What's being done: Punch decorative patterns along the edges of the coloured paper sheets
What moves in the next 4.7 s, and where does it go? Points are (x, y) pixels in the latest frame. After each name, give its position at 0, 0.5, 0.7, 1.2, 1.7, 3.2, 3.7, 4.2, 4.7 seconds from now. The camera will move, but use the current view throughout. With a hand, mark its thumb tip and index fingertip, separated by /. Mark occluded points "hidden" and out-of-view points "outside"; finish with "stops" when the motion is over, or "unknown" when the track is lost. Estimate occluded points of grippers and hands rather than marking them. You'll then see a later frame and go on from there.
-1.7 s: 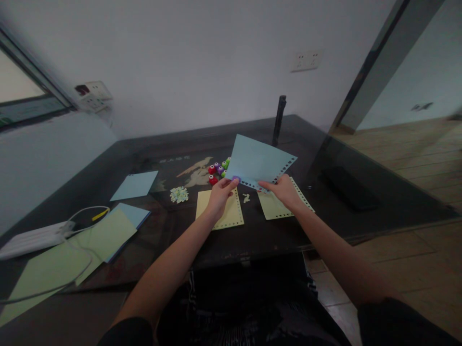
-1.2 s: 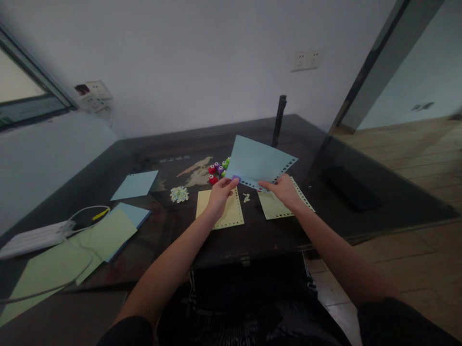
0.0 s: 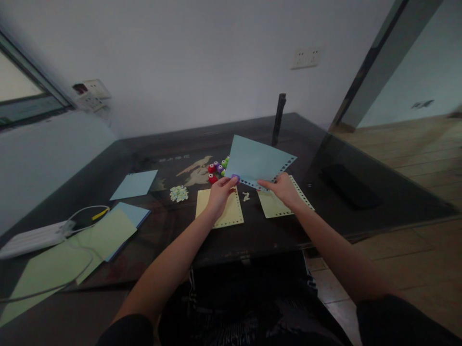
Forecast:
right hand: (258, 182)/(259, 180) (259, 182)/(258, 178) (259, 182)/(258, 179) (259, 182)/(259, 179) (259, 182)/(259, 179) (260, 181)/(261, 177) (263, 178)/(264, 173) (263, 178)/(265, 170) (265, 176)/(268, 169)

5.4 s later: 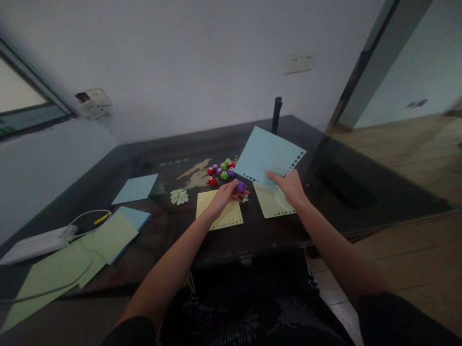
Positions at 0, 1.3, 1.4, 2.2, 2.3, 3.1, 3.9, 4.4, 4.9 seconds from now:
blue paper sheet with punched edges: (269, 158) (258, 162) (257, 162) (256, 163) (254, 164) (277, 150) (316, 155) (312, 157) (292, 168)
purple craft punch: (241, 187) (239, 186) (239, 186) (239, 188) (240, 189) (239, 182) (256, 170) (257, 166) (257, 166)
left hand: (238, 179)/(245, 188) (234, 180)/(243, 185) (235, 181)/(243, 186) (237, 181)/(243, 186) (237, 181)/(243, 187) (236, 179)/(241, 178) (259, 174)/(259, 169) (257, 171)/(258, 166) (250, 173)/(254, 171)
right hand: (266, 173)/(270, 168) (262, 174)/(258, 171) (261, 174)/(258, 172) (260, 174)/(257, 173) (260, 174)/(256, 173) (274, 164)/(274, 160) (313, 169)/(316, 165) (312, 169)/(313, 166) (298, 176)/(296, 175)

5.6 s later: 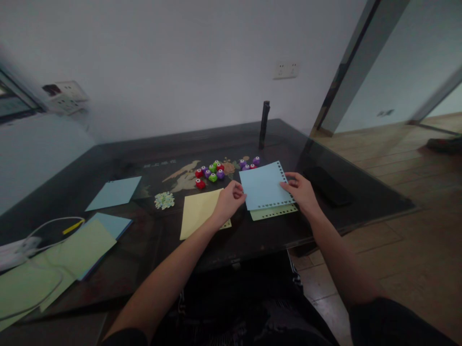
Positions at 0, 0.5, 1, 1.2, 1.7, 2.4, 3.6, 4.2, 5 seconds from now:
blue paper sheet with punched edges: (265, 186) (268, 196) (267, 197) stops
yellow paper sheet with punched edges: (204, 212) (204, 212) (204, 212) (204, 212) (204, 212) (204, 212) (204, 212) (203, 213) (210, 191)
left hand: (246, 196)/(242, 193) (249, 207)/(249, 203) (250, 208)/(252, 204) (250, 208)/(253, 204) (256, 214)/(254, 208) (233, 196)/(235, 197) (204, 207)/(200, 192) (204, 207)/(197, 193) (201, 192)/(203, 189)
right hand: (280, 184)/(282, 176) (283, 192)/(282, 186) (283, 193)/(281, 189) (283, 194)/(280, 189) (284, 194)/(281, 190) (278, 186)/(276, 185) (217, 199)/(218, 191) (218, 199)/(222, 197) (223, 175)/(224, 175)

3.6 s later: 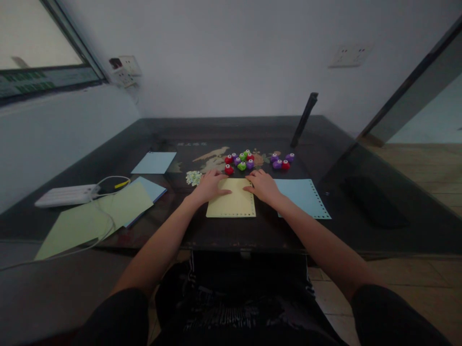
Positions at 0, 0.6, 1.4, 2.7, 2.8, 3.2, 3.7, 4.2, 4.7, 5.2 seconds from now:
yellow paper sheet with punched edges: (232, 198) (231, 197) (245, 177) (244, 168) (235, 159) (210, 148) (205, 146) (205, 144) (244, 146) (248, 153)
red craft punch: (229, 170) (229, 170) (229, 170) (229, 170) (229, 170) (229, 170) (229, 170) (228, 170) (267, 179) (267, 178)
left hand: (230, 192)/(228, 178) (230, 192)/(225, 178) (232, 177)/(233, 174) (238, 188)/(234, 194) (233, 180)/(232, 185) (221, 168)/(222, 171) (219, 166)/(220, 168) (220, 166)/(221, 166) (253, 175)/(252, 175) (252, 179)/(252, 178)
right hand: (244, 188)/(246, 180) (245, 188)/(249, 186) (257, 165)/(258, 164) (262, 159)/(259, 162) (266, 156)/(260, 163) (259, 164)/(256, 169) (231, 168)/(232, 168) (228, 173)/(229, 169) (260, 184)/(264, 176) (267, 179)/(266, 173)

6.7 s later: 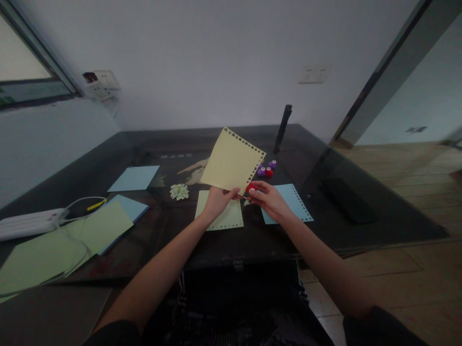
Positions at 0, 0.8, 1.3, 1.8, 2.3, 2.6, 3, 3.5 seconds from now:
left hand: (240, 190)/(240, 186) (240, 190)/(240, 187) (242, 194)/(242, 190) (243, 195)/(243, 193) stops

